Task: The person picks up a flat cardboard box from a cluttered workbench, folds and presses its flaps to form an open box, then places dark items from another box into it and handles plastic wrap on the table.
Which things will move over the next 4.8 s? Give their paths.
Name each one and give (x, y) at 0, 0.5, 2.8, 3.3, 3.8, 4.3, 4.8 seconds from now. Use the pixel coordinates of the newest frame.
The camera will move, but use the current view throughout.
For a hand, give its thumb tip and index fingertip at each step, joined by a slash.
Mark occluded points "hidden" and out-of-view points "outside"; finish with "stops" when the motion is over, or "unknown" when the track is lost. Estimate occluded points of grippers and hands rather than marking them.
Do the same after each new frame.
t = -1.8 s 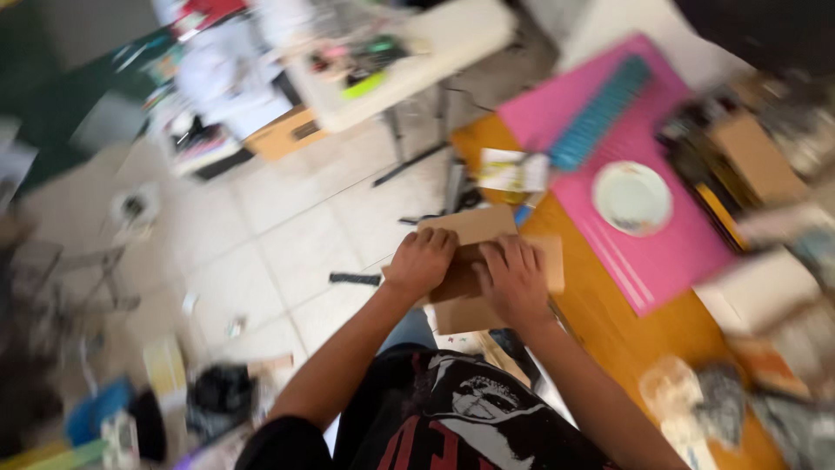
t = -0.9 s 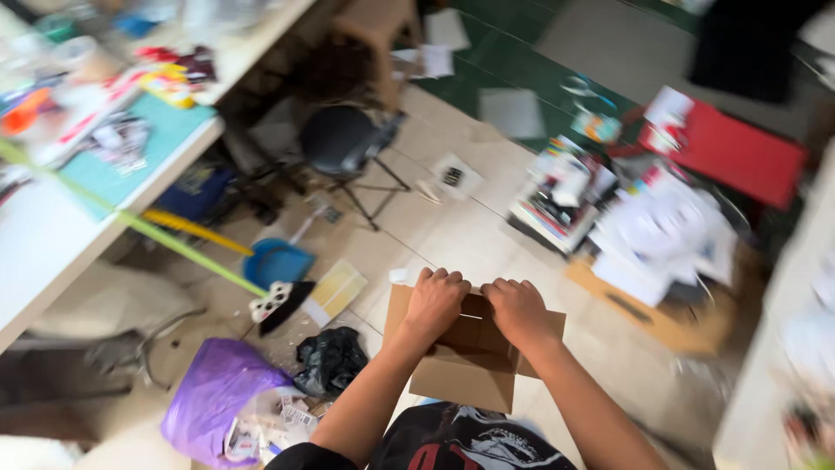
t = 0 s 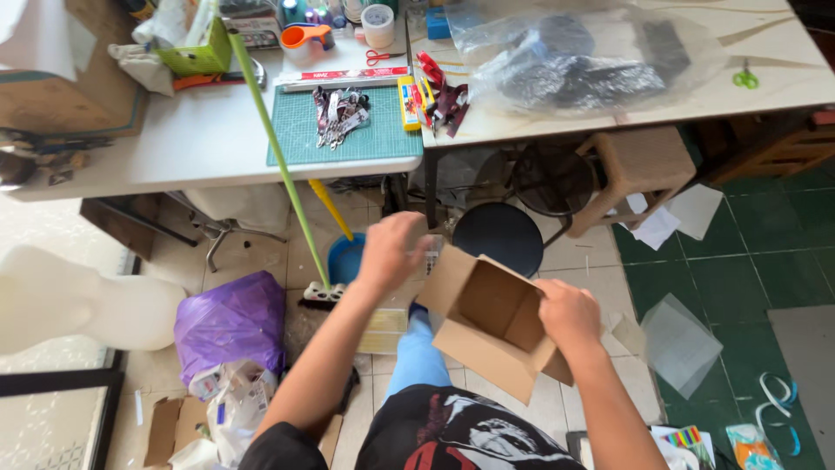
small brown cardboard box: (496, 317) (472, 231) (487, 177) (541, 240) outside outside outside
small metal stapler: hidden hidden outside (528, 66) outside outside outside
left hand: (429, 242)/(421, 217) (413, 158)/(407, 151) outside (526, 65)/(537, 64) outside outside outside
right hand: (547, 296)/(536, 284) (509, 215)/(509, 211) (517, 165)/(522, 170) (606, 244)/(616, 239) outside outside outside

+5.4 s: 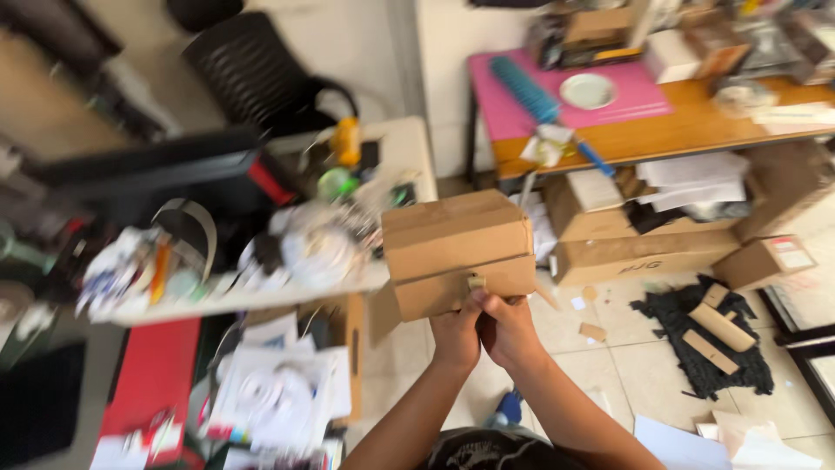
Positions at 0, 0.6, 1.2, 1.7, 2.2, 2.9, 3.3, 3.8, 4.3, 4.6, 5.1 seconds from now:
small brown cardboard box: (457, 253) (591, 146) (705, 104) (708, 96) (703, 85) (699, 26) (694, 15) (689, 22) (681, 58) (662, 59) (693, 66)
small metal stapler: (476, 290) (595, 182) (645, 187) (695, 136) (699, 105) (693, 54) (687, 49) (670, 70) (672, 100) (603, 79) (626, 90)
left hand: (479, 293)/(467, 272) (604, 189)/(596, 167) (650, 199)/(663, 188) (701, 140)/(695, 128) (707, 96)/(683, 92) (696, 44)/(680, 43) (692, 36)/(677, 33) (679, 67)/(666, 61) (669, 99)/(667, 72) (617, 76)/(608, 68) (637, 86)/(630, 81)
right hand: (486, 293)/(483, 262) (646, 153)/(615, 142) (712, 116)/(722, 103) (728, 96)/(726, 94) (715, 95)/(703, 95) (713, 39)/(691, 40) (700, 33)/(681, 36) (715, 17)/(688, 20) (679, 55)/(671, 55) (753, 40)/(758, 8) (784, 37)/(798, 21)

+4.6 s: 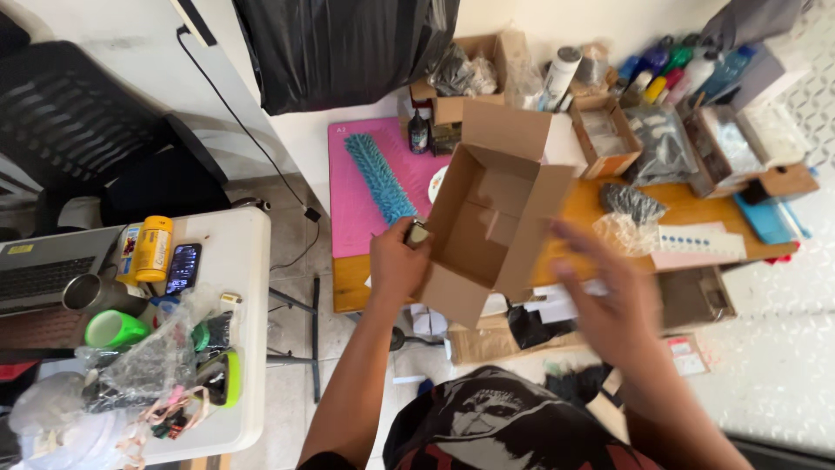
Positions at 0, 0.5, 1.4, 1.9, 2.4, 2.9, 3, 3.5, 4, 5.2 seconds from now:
small brown cardboard box: (488, 215) (518, 237) (560, 261) (475, 284) (456, 273) (478, 266) (474, 255) (473, 207) (495, 218) (484, 243)
small metal stapler: (416, 235) (436, 260) (491, 282) (428, 272) (410, 309) (427, 289) (435, 301) (480, 288) (515, 300) (522, 303)
left hand: (432, 233)/(424, 219) (449, 257)/(443, 246) (488, 280)/(500, 252) (430, 274)/(428, 255) (410, 294)/(403, 289) (417, 275)/(413, 267) (446, 286)/(422, 290) (494, 284)/(489, 276) (517, 301)/(515, 273) (523, 305)/(512, 276)
right hand: (553, 268)/(564, 220) (584, 283)/(602, 265) (625, 226)/(594, 171) (530, 254)/(496, 227) (505, 245)/(483, 229) (535, 279)/(518, 242) (540, 276)/(530, 239) (545, 272)/(524, 233) (552, 258)/(533, 232) (541, 294)/(548, 220)

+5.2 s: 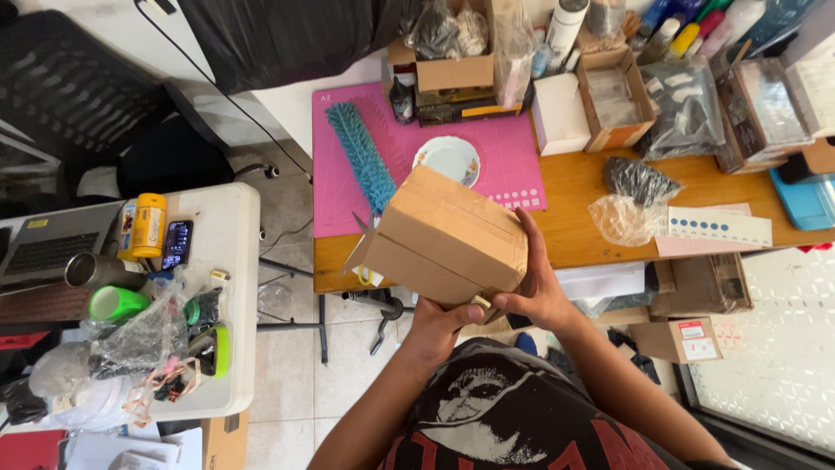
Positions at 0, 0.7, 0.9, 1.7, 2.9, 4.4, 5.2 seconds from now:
small brown cardboard box: (444, 239) (418, 208) (415, 211) (478, 209) (460, 248) (491, 261) (502, 282)
small metal stapler: (480, 307) (481, 260) (475, 266) (496, 299) (417, 289) (473, 266) (460, 278)
left hand: (479, 310)/(474, 275) (485, 265)/(476, 240) (478, 274)/(470, 249) (496, 312)/(498, 276) (458, 283)/(446, 263) (472, 272)/(463, 244) (452, 289)/(450, 277)
right hand: (498, 302)/(521, 213) (491, 266)/(542, 174) (481, 270)/(516, 203) (547, 235)/(533, 193) (516, 285)/(517, 224) (500, 272)/(485, 204) (500, 289)/(493, 223)

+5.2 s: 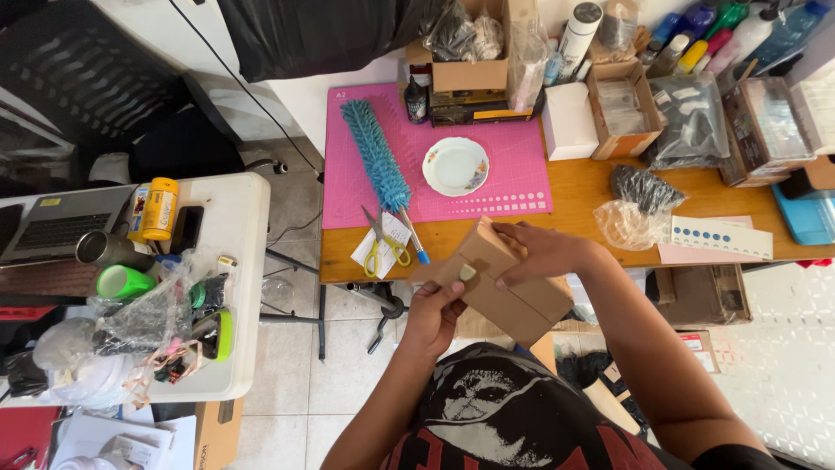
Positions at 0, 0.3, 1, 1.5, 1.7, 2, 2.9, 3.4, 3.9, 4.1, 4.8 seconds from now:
small brown cardboard box: (506, 281) (504, 292) (476, 254) (569, 113) (572, 76) (560, 114) (517, 228) (510, 228) (554, 221) (575, 251) (530, 249)
small metal stapler: (465, 275) (448, 274) (441, 257) (485, 185) (489, 175) (488, 167) (476, 249) (475, 255) (495, 301) (502, 332) (504, 317)
left hand: (457, 286)/(455, 273) (443, 285)/(430, 281) (439, 265)/(422, 257) (485, 194)/(459, 166) (490, 183)/(470, 152) (484, 180)/(455, 152) (472, 250)/(459, 248) (471, 260)/(469, 261) (492, 302)/(459, 223) (500, 344)/(477, 267) (490, 292)/(490, 284)
right hand: (504, 288)/(500, 223) (495, 289)/(489, 248) (484, 238)/(503, 229) (477, 199)/(486, 174) (489, 181)/(496, 147) (526, 155)/(504, 143) (488, 243)/(474, 243) (481, 243)/(474, 246) (499, 304)/(505, 270) (508, 346)/(512, 307) (493, 297)/(491, 283)

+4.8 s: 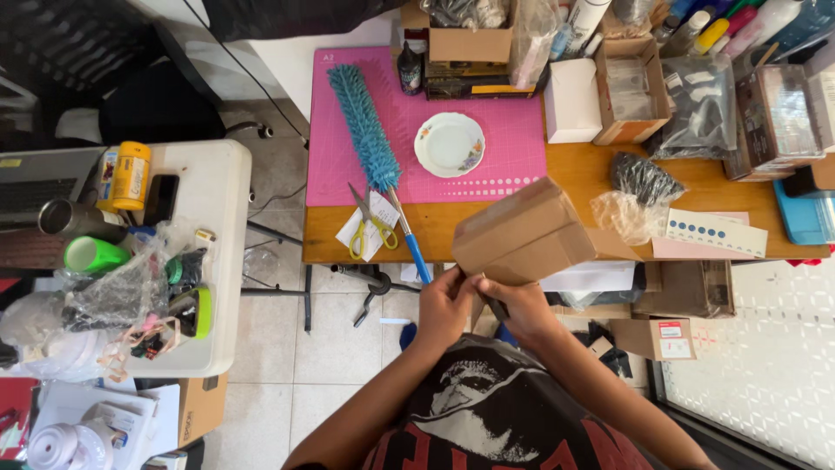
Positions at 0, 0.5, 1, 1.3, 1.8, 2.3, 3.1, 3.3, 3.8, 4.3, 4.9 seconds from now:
small brown cardboard box: (524, 235) (549, 219) (527, 218) (519, 236) (522, 229) (494, 226) (503, 213) (500, 205) (517, 233) (520, 261) (504, 265)
small metal stapler: (493, 304) (496, 283) (497, 274) (509, 275) (526, 294) (564, 266) (442, 269) (472, 264) (499, 256) (494, 274) (488, 269)
left hand: (480, 279)/(481, 270) (483, 266)/(482, 254) (486, 287)/(463, 209) (491, 293)/(466, 223) (505, 294)/(474, 225) (454, 238)/(456, 231) (451, 287)/(447, 273) (465, 269)/(468, 256) (523, 278)/(508, 261) (491, 280)/(494, 276) (486, 277)/(486, 271)
right hand: (483, 283)/(481, 268) (489, 275)/(492, 258) (505, 280)/(496, 248) (511, 280)/(504, 244) (529, 288)/(510, 265) (569, 259)/(565, 235) (510, 274)/(506, 268) (514, 264)/(508, 258) (543, 254)/(548, 233) (548, 271)/(564, 243) (517, 276)/(538, 247)

